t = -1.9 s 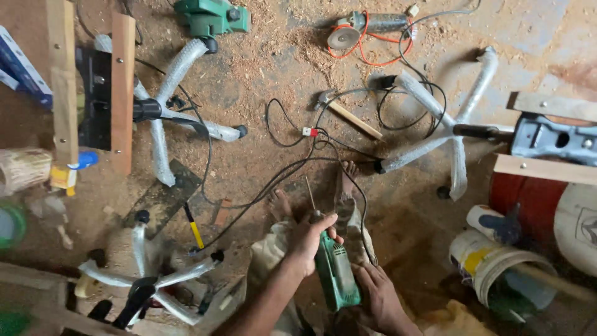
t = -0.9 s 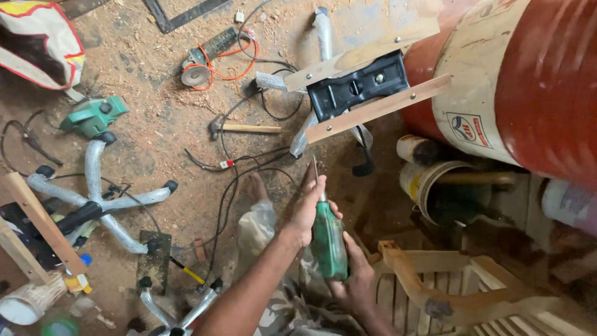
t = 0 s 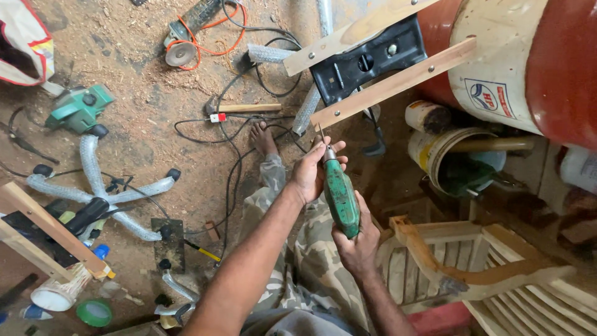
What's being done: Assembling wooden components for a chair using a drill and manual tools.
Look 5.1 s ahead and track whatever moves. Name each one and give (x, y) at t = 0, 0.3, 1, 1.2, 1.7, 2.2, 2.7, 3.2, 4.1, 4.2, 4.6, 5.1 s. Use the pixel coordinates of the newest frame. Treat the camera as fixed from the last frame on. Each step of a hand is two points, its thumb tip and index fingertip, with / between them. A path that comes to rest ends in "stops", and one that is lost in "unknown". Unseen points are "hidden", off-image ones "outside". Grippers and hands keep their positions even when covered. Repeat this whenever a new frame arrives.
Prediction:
green corded electric drill: (340, 194) (339, 195) (340, 192) (351, 184) (352, 173) (352, 171) (353, 170) (351, 170) (347, 163) (348, 164) (346, 162) (346, 159)
swivel chair base with black plate and two wooden slats: (368, 63) (368, 63) (368, 63) (368, 63) (371, 66) (374, 67) (375, 69) stops
left hand: (322, 143)/(329, 137) (321, 143)/(328, 139) (317, 141)/(328, 141) (291, 133)/(284, 120) (306, 80)/(299, 62) (305, 88)/(301, 73) (309, 90)/(305, 72) (308, 84)/(305, 72) (305, 78)/(301, 67) (306, 80)/(302, 68) (306, 76)/(302, 68) (307, 75)/(303, 67)
right hand: (338, 226)/(357, 192) (335, 226)/(355, 193) (334, 222)/(356, 188) (345, 215)/(367, 180) (350, 204)/(369, 166) (350, 203)/(368, 165) (354, 203)/(368, 166) (354, 201)/(367, 164) (350, 191)/(364, 156) (351, 192)/(364, 157) (351, 191)/(363, 152) (352, 189)/(362, 152)

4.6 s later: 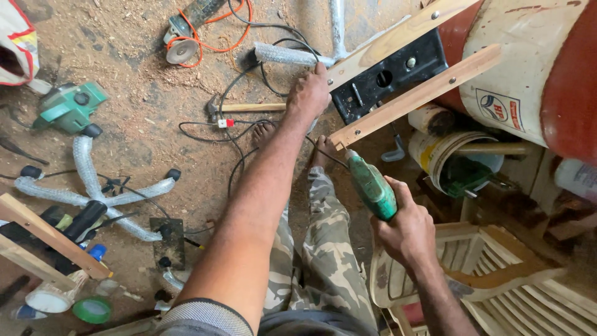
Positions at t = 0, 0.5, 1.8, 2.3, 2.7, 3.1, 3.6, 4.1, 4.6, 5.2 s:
green corded electric drill: (371, 185) (370, 181) (370, 181) (368, 180) (361, 170) (392, 201) (450, 212) (462, 195) (370, 145) (355, 142)
left hand: (320, 84)/(316, 75) (321, 83)/(317, 74) (324, 88)/(320, 75) (323, 85)/(319, 74) (322, 85)/(320, 63) (323, 92)/(320, 77) (334, 136)/(340, 134) (331, 135)/(338, 138) (320, 113)/(298, 82) (314, 107)/(302, 83)
right hand: (377, 214)/(388, 175) (377, 211)/(386, 174) (374, 210)/(386, 174) (380, 213)/(385, 173) (359, 191)/(374, 156) (388, 232)/(405, 190) (446, 247)/(453, 220) (471, 237)/(472, 195) (377, 184)/(384, 137) (360, 175)/(371, 132)

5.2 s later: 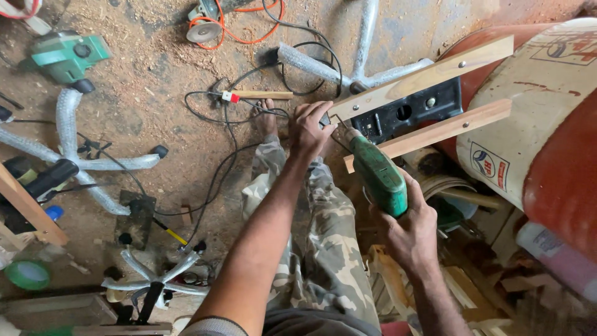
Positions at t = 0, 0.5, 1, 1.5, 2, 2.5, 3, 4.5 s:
green corded electric drill: (378, 175) (369, 168) (363, 164) (365, 153) (354, 154) (361, 147) (356, 150) (353, 144)
right hand: (376, 206)/(394, 168) (368, 200)/(388, 160) (361, 198)/(381, 155) (371, 186)/(384, 144) (356, 191)/(374, 148) (367, 182)/(378, 140) (359, 186)/(375, 144) (352, 172)/(373, 138)

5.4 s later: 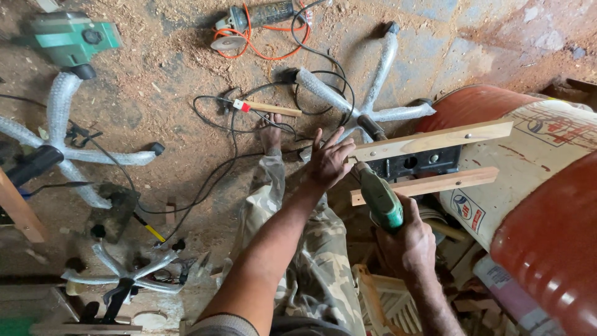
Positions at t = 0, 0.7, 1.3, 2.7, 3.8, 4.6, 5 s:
green corded electric drill: (380, 197) (387, 200) (436, 295) (391, 294) (386, 290) (390, 284) (387, 282)
swivel chair base with black plate and two wooden slats: (411, 162) (413, 161) (414, 162) (397, 168) stops
left hand: (349, 163)/(353, 147) (349, 164)/(354, 147) (355, 140)/(355, 124) (355, 198)/(344, 186) (353, 196)/(343, 183) stops
right hand: (378, 224)/(397, 194) (384, 230)/(404, 200) (416, 316)/(420, 293) (384, 318)/(392, 299) (379, 312)/(392, 294) (385, 304)/(402, 284) (382, 306)/(397, 281)

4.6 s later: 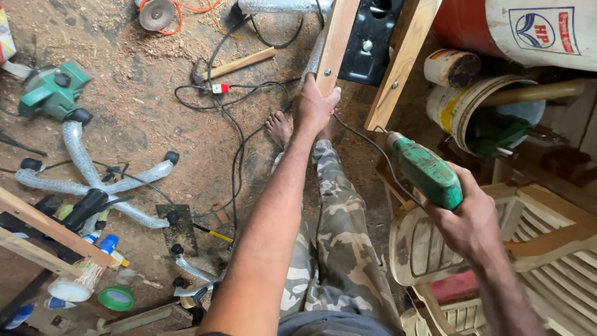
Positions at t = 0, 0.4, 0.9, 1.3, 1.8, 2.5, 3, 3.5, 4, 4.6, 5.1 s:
green corded electric drill: (426, 172) (418, 170) (419, 170) (417, 167) (423, 160) (421, 161) (422, 159) (446, 171) (440, 188) (414, 176) (402, 176)
swivel chair base with black plate and two wooden slats: (377, 17) (378, 15) (378, 16) (378, 14) (380, 10) (380, 7) (382, 5) (380, 8) (388, 6) stops
left hand: (339, 91)/(318, 81) (338, 91)/(318, 83) (338, 94)/(318, 83) (337, 93)/(318, 83) (339, 91)/(320, 81) (340, 90)/(321, 77) (343, 91)/(323, 79) (343, 96)/(328, 88) (365, 95)/(347, 102) (367, 96)/(351, 95) (368, 97)/(350, 95)
right hand: (427, 201)/(446, 165) (423, 206)/(436, 164) (425, 201)/(439, 164) (423, 195)/(435, 158) (423, 189)/(441, 154) (426, 189)/(440, 151) (424, 189)/(437, 148) (449, 206)/(459, 167) (441, 227)/(449, 186) (413, 208)/(428, 169) (406, 208)/(418, 167)

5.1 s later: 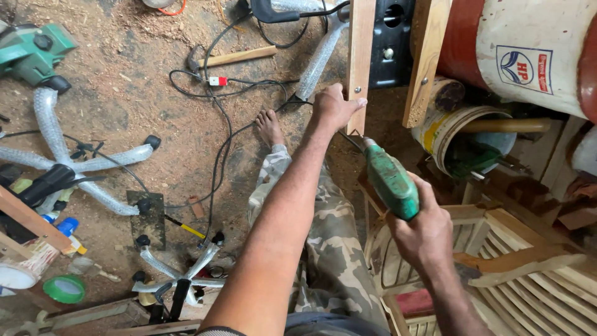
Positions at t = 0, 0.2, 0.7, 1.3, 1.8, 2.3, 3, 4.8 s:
green corded electric drill: (392, 180) (389, 180) (390, 174) (392, 174) (381, 172) (384, 171) (386, 170) (367, 183)
swivel chair base with black plate and two wooden slats: (393, 19) (390, 19) (387, 19) (392, 17) (406, 0) (393, 10) (385, 12) (343, 77)
left hand: (364, 103)/(348, 99) (365, 101)/(350, 97) (366, 94)/(347, 100) (368, 96)/(352, 102) (363, 97)/(341, 101) (366, 95)/(345, 100) (367, 97)/(347, 99) (235, 173)/(232, 173)
right hand: (392, 211)/(408, 174) (393, 211)/(409, 173) (392, 202)/(408, 166) (394, 200)/(408, 165) (392, 209)/(399, 166) (385, 196)/(400, 162) (394, 199)/(402, 160) (379, 224)/(372, 180)

